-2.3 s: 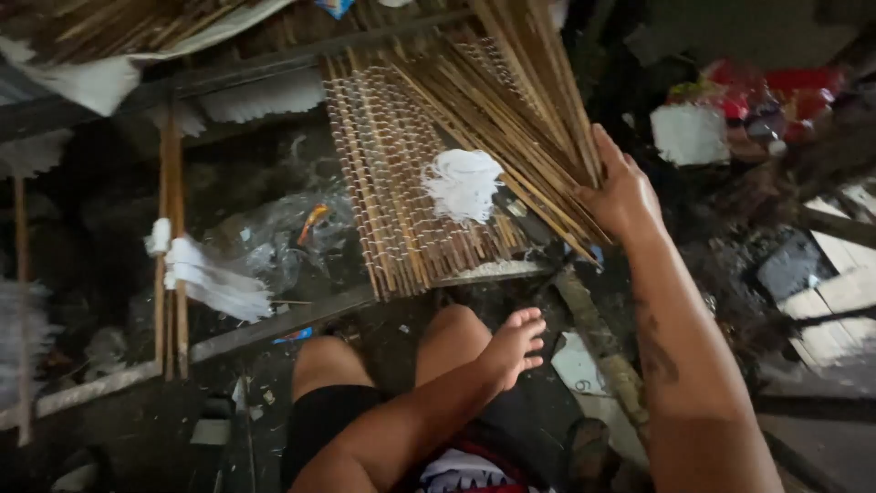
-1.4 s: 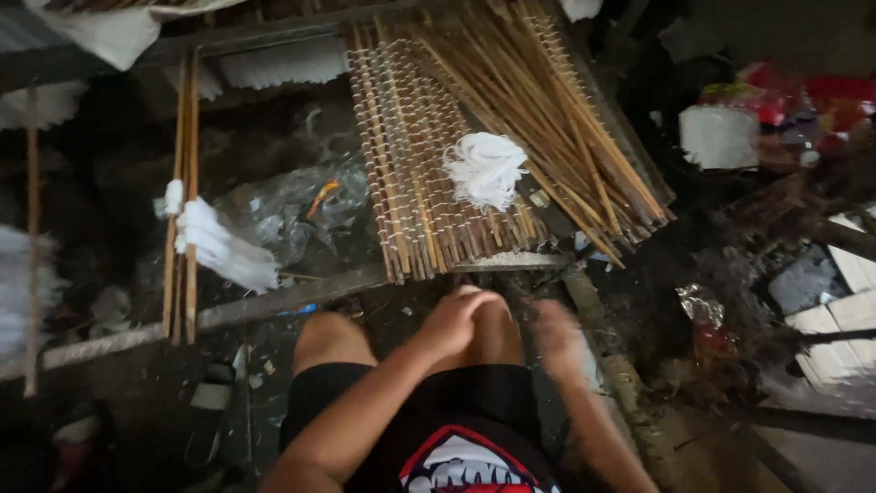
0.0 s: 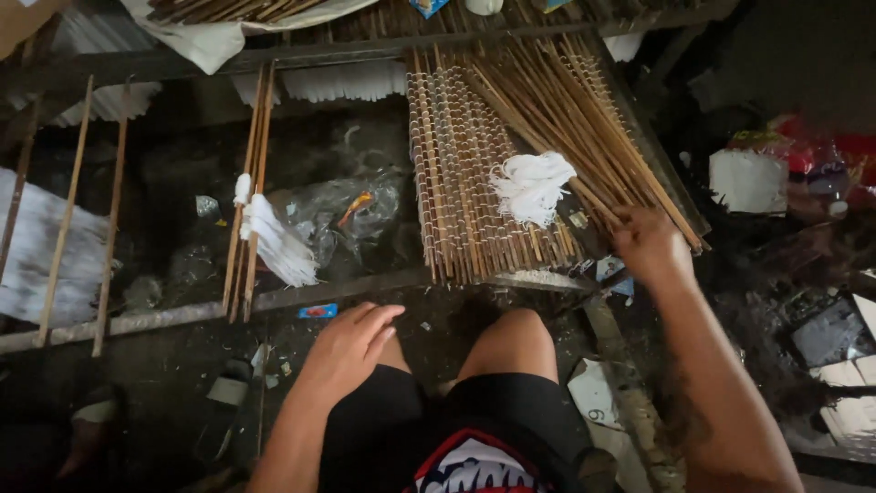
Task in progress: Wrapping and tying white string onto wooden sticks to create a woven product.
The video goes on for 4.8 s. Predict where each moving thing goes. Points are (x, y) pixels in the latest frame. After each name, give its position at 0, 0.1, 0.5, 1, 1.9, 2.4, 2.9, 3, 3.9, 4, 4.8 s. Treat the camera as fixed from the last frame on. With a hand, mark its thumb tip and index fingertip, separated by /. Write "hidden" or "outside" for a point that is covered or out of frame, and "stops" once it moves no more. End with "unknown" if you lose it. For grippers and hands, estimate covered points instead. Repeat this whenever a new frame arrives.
wooden stick with white strings: (552, 155) (558, 146) (595, 107) (472, 299) (398, 308) (407, 315) (415, 327) (411, 330) (425, 329) (424, 333) (431, 323)
left hand: (389, 329)/(401, 311) (391, 330)/(406, 310) (366, 295)/(354, 245) (324, 333)/(342, 318) (395, 357)/(398, 335) (373, 362)/(381, 344) (410, 364)/(408, 345) (425, 368)/(420, 352) (426, 375)/(425, 367) (413, 366)/(416, 374) (402, 357)/(411, 353)
right hand: (626, 230)/(618, 211) (617, 222)/(617, 200) (692, 219)/(684, 191) (551, 332)/(532, 313) (397, 370)/(368, 347) (411, 371)/(393, 350) (414, 394)/(396, 357) (410, 395)/(399, 365) (437, 373)/(423, 351) (434, 379)/(426, 362) (450, 371)/(428, 361)

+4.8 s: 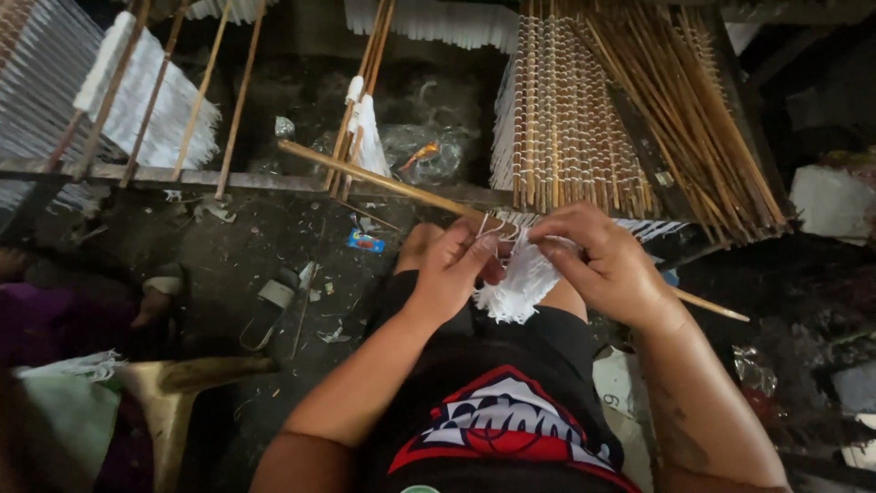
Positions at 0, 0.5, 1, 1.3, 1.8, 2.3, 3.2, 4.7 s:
wooden stick with white strings: (515, 229) (525, 235) (522, 225) (544, 227) (589, 234) (595, 236) (558, 262) (583, 256)
left hand: (493, 241)/(499, 242) (476, 228)/(481, 223) (482, 241)/(493, 237) (491, 243)/(508, 235) (515, 244)/(530, 248) (517, 244)/(542, 234) (518, 268)/(531, 258) (546, 274)/(558, 269)
right hand: (548, 245)/(531, 232) (553, 253)/(546, 245) (562, 244)/(570, 235) (588, 248)/(586, 230) (640, 252)/(633, 236) (646, 256)/(642, 236) (618, 276)/(611, 260) (622, 277)/(613, 251)

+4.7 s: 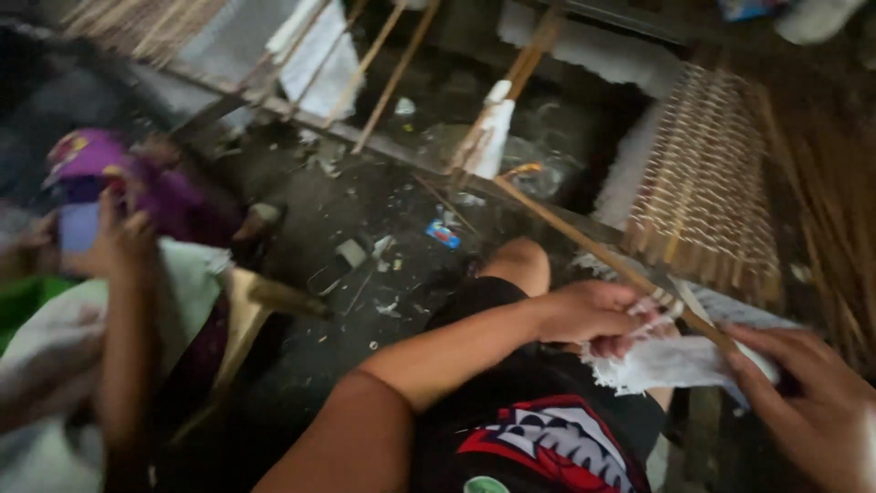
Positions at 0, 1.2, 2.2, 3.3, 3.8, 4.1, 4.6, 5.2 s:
wooden stick with white strings: (691, 320) (829, 407) hidden (752, 357) (702, 330) (705, 335) (736, 241) (721, 202)
left hand: (642, 325)/(653, 324) (625, 423)/(632, 415) (596, 400)/(607, 399) (676, 341)/(698, 327) (704, 355)/(707, 364) (671, 328)/(685, 327) (654, 204)/(670, 205) (633, 202)/(653, 186)
right hand: (732, 357)/(731, 327) (598, 266)/(581, 272) unknown

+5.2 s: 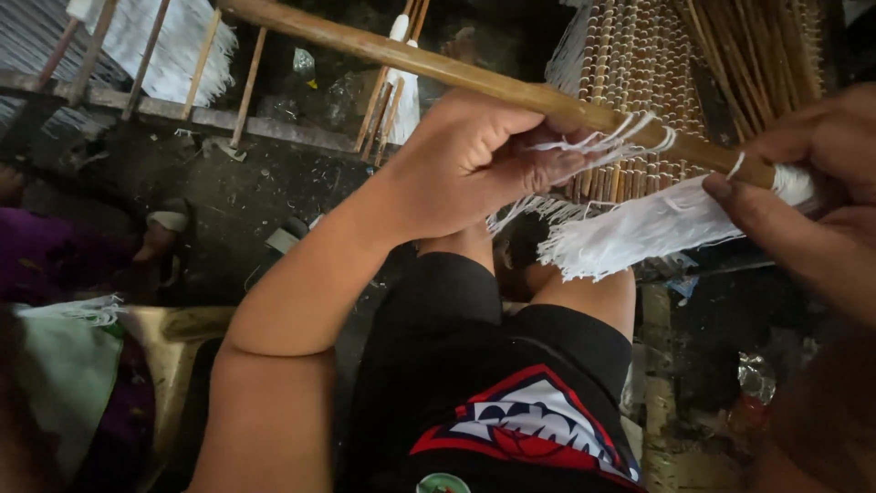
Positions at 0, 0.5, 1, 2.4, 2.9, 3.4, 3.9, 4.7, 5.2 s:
wooden stick with white strings: (677, 145) (676, 157) (676, 176) (668, 171) (696, 183) (640, 181) (628, 223) (640, 237) (634, 232)
left hand: (577, 173)/(598, 144) (575, 172)/(604, 138) (583, 184)/(616, 157) (629, 141)/(644, 137) (664, 162)/(664, 160) (624, 213)/(633, 213) (627, 247)/(628, 241) (595, 248)/(604, 192) (568, 230)/(572, 233)
right hand: (708, 187)/(742, 179) (707, 195)/(734, 175) (711, 207)/(729, 190) (717, 215)/(711, 174) (736, 220)/(727, 183) (685, 209)/(672, 165) (661, 253)/(654, 239) (651, 269)/(657, 240) (679, 271)/(674, 237)

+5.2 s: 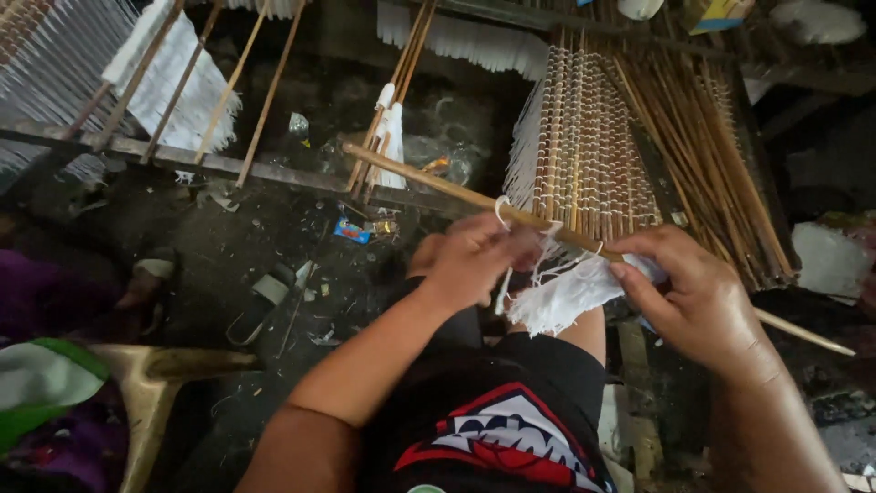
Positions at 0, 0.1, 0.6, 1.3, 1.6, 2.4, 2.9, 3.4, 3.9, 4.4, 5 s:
wooden stick with white strings: (582, 242) (583, 235) (624, 192) (553, 224) (546, 224) (544, 238) (555, 244) (583, 194) (539, 204) (520, 227) (496, 229)
left hand: (529, 243)/(533, 247) (511, 232)/(531, 226) (438, 283)/(443, 277) (485, 205)/(486, 237) (456, 197)/(451, 212) (402, 189)/(401, 200) (401, 197)/(401, 206) (382, 243)/(384, 258) (442, 272)/(438, 276) (457, 216)/(471, 201) (527, 259)/(531, 245)
right hand: (620, 272)/(613, 245) (627, 270)/(610, 241) (679, 237)/(650, 197) (601, 275)/(555, 227) (581, 266)/(553, 222) (576, 269)/(576, 242) (577, 271)/(578, 242) (616, 226)/(599, 195) (579, 227)/(549, 194) (557, 251)/(540, 225) (548, 259)/(531, 225)

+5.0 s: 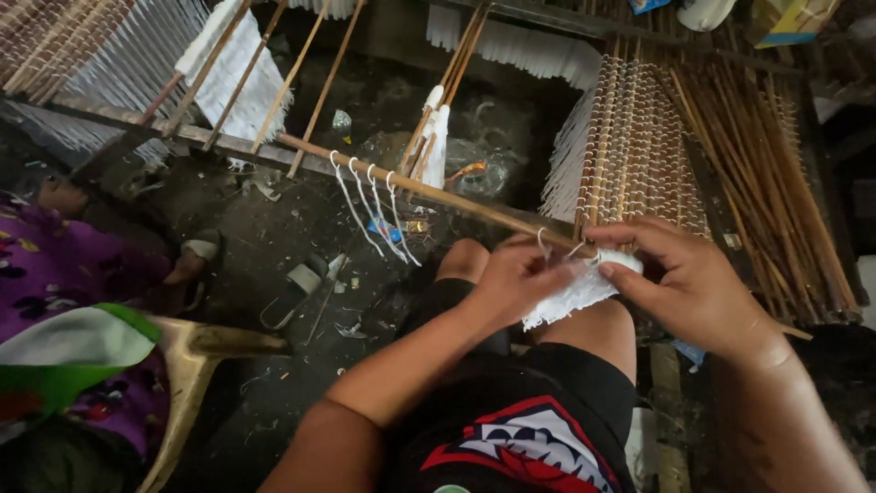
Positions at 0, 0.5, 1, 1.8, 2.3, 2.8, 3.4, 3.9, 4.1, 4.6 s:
wooden stick with white strings: (547, 236) (554, 230) (566, 237) (544, 231) (540, 236) (550, 233) (615, 190) (593, 217) (575, 235) (555, 223)
left hand: (577, 269)/(581, 255) (559, 264)/(566, 252) (542, 255)/(551, 247) (517, 239)/(511, 245) (448, 196)/(440, 208) (441, 197)/(433, 209) (440, 245)/(441, 262) (559, 250)/(571, 230) (551, 219)/(582, 225) (610, 283)/(601, 263)
right hand: (603, 271)/(586, 234) (618, 269)/(581, 220) (630, 275)/(601, 244) (611, 274)/(579, 239) (610, 284)/(589, 251) (618, 272)/(605, 246) (685, 229)/(668, 201) (636, 248)/(612, 209) (614, 260)/(598, 236) (637, 270)/(613, 229)

